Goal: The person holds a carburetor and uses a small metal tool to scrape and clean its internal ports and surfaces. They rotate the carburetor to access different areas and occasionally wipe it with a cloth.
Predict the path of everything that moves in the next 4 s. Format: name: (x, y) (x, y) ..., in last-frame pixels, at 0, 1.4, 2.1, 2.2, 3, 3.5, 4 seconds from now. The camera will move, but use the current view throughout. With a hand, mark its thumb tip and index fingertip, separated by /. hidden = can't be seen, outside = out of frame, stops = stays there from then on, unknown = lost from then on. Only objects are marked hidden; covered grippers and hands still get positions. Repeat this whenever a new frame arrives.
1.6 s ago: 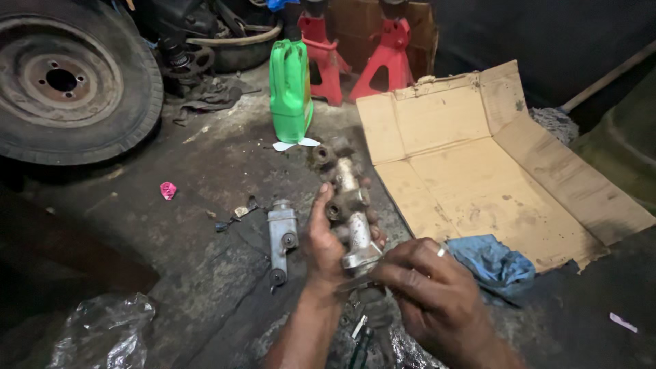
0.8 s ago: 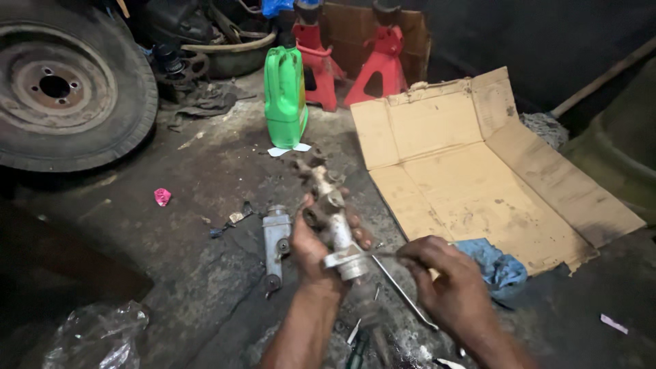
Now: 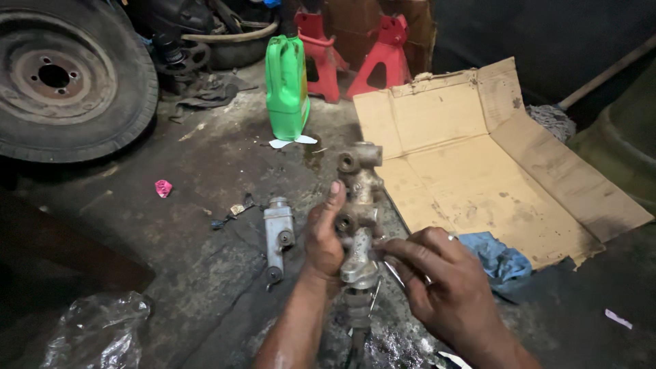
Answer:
left hand: (331, 183)/(370, 192) (328, 188)/(353, 212) (328, 190)/(353, 209) (326, 191)/(354, 207) (338, 192)/(362, 209) (341, 194)/(363, 199) (335, 196)/(355, 211)
right hand: (394, 264)/(380, 243) (393, 268)/(388, 243) (400, 266)/(389, 246) (400, 268)/(391, 250) (389, 256)/(393, 242) (382, 266)/(388, 255) (387, 260)/(394, 257)

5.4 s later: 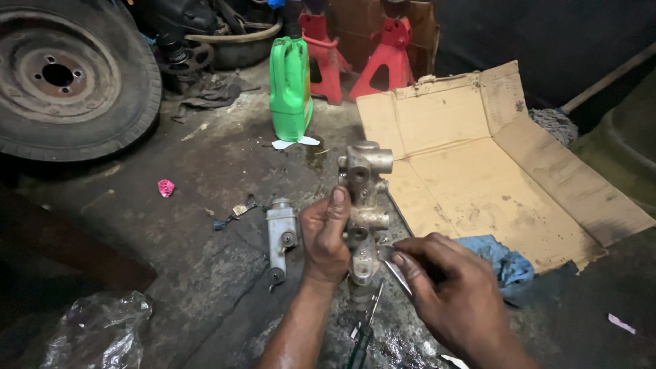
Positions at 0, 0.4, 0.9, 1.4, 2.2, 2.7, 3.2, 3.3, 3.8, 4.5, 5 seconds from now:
silver cast-metal carburetor body: (364, 217) (365, 218) (363, 217) (360, 220) (344, 212) (358, 219) (366, 219) (370, 219) (359, 216) (359, 217) (352, 220)
small flat gray scraping tool: (386, 252) (380, 257) (382, 253) (378, 267) (373, 261) (392, 255) (390, 259) (389, 259) (406, 249) (387, 259) (391, 249)
left hand: (340, 190)/(366, 208) (340, 194)/(365, 209) (337, 195)/(360, 214) (334, 191)/(351, 221) (306, 197)/(343, 204) (325, 194)/(360, 200) (338, 194)/(366, 205) (344, 198)/(369, 198) (331, 187)/(368, 198) (364, 208)/(367, 194) (344, 210)/(358, 186)
right hand: (402, 265)/(398, 250) (393, 265)/(389, 250) (391, 260)/(395, 247) (385, 267)/(387, 259) (385, 262)/(385, 258) (408, 262)/(404, 257) (405, 269)/(396, 257) (406, 268)/(400, 253) (415, 252)/(414, 252) (398, 265)/(396, 251) (399, 262)/(400, 242)

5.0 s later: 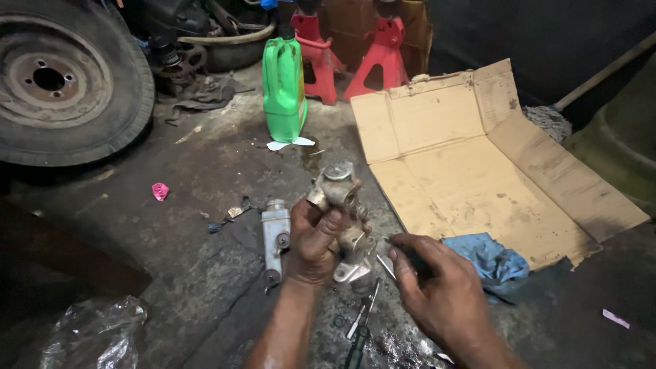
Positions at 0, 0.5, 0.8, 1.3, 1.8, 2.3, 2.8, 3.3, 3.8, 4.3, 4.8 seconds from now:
silver cast-metal carburetor body: (345, 220) (354, 226) (354, 225) (340, 224) (347, 222) (339, 228) (355, 233) (360, 236) (347, 233) (359, 225) (348, 225)
small flat gray scraping tool: (385, 248) (377, 262) (374, 260) (375, 260) (373, 256) (374, 260) (374, 265) (369, 271) (372, 259) (389, 241) (397, 237)
left hand: (337, 210)/(351, 186) (361, 221)/(361, 205) (356, 220)/(357, 205) (328, 207)/(347, 182) (339, 208)/(355, 198) (313, 205)/(343, 182) (331, 190)/(373, 186) (341, 199)/(376, 196) (325, 195)/(365, 190) (335, 190)/(363, 197) (331, 192)/(345, 191)
right hand: (393, 261)/(394, 241) (386, 270)/(385, 248) (383, 267)/(383, 246) (388, 266)/(385, 253) (383, 264)/(380, 248) (382, 266)/(385, 256) (383, 271)/(383, 259) (380, 275)/(378, 263) (382, 270)/(382, 260) (399, 250)/(396, 273) (408, 244)/(405, 231)

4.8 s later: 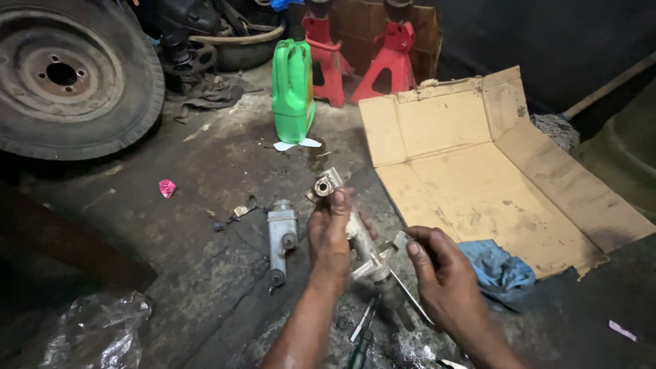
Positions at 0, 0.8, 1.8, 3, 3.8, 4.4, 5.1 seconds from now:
silver cast-metal carburetor body: (355, 228) (349, 226) (355, 225) (373, 226) (380, 231) (370, 226) (372, 244)
small flat gray scraping tool: (403, 241) (378, 250) (421, 226) hidden hidden hidden (384, 261)
left hand: (340, 194)/(353, 193) (326, 192)/(344, 191) (348, 205)/(357, 187) (394, 239)/(384, 217) (401, 247)/(388, 219) (388, 238)/(377, 210) (365, 199)/(387, 210)
right hand: (414, 248)/(411, 235) (392, 259)/(389, 246) (423, 234)/(419, 226) (395, 256)/(401, 243) (396, 257)/(403, 255) (392, 270)/(396, 245) (398, 268)/(385, 265)

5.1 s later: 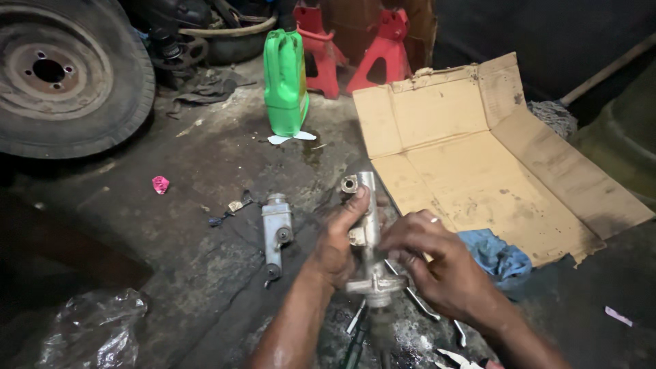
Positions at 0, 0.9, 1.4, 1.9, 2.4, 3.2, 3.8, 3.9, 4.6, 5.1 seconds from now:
silver cast-metal carburetor body: (368, 236) (366, 236) (365, 236) (366, 236) (348, 224) (349, 213) (349, 213) (340, 212) (338, 217) (334, 220)
small flat gray scraping tool: (380, 252) (384, 248) (394, 244) (403, 241) (413, 238) (381, 240) (379, 241) (367, 255) (379, 248) (403, 241)
left hand: (360, 190)/(383, 201) (347, 190)/(378, 204) (348, 186)/(382, 201) (352, 188)/(385, 200) (329, 187)/(350, 183) (369, 211)/(354, 196) (366, 211)/(356, 195) (354, 205)/(350, 196) (296, 185)/(330, 177) (282, 186)/(332, 177)
right hand: (394, 259)/(381, 256) (394, 256)/(384, 245) (391, 282)/(374, 281) (389, 282)/(375, 280) (422, 242)/(413, 233) (395, 257)/(390, 240) (397, 254)/(386, 248) (387, 258)/(378, 247) (409, 257)/(395, 248) (416, 246)/(408, 239)

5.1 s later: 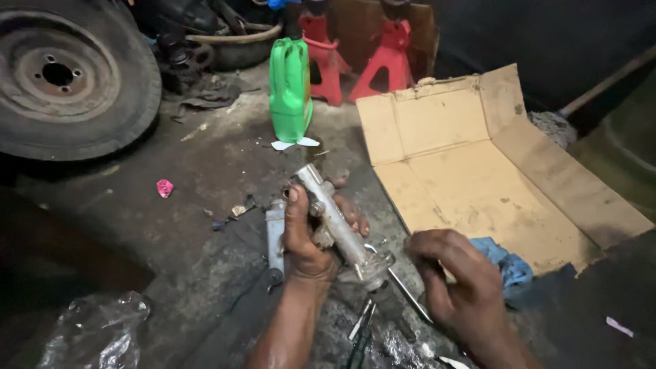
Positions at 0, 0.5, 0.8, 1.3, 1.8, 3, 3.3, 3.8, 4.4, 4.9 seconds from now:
silver cast-metal carburetor body: (338, 225) (326, 226) (321, 228) (329, 231) (357, 226) (347, 228) (345, 228) (354, 231) (358, 226) (347, 229)
small flat gray scraping tool: (406, 247) (388, 252) (388, 257) (394, 268) (394, 265) (376, 270) (379, 275) (376, 265) stops
left hand: (287, 191)/(337, 183) (269, 193)/(333, 186) (262, 196)/(329, 186) (266, 194)/(343, 177) (331, 190)/(367, 191) (341, 213)/(344, 228) (334, 211)/(338, 231) (350, 215)/(358, 217) (360, 214)/(366, 210) (307, 198)/(354, 206)
right hand: (419, 252)/(411, 246) (405, 263)/(391, 247) (399, 264)/(390, 251) (374, 296)/(384, 269) (376, 291)/(387, 261) (382, 279)/(384, 272) (379, 280)/(386, 270) (383, 275)/(388, 263) (371, 303)/(371, 287) (392, 275)/(387, 259)

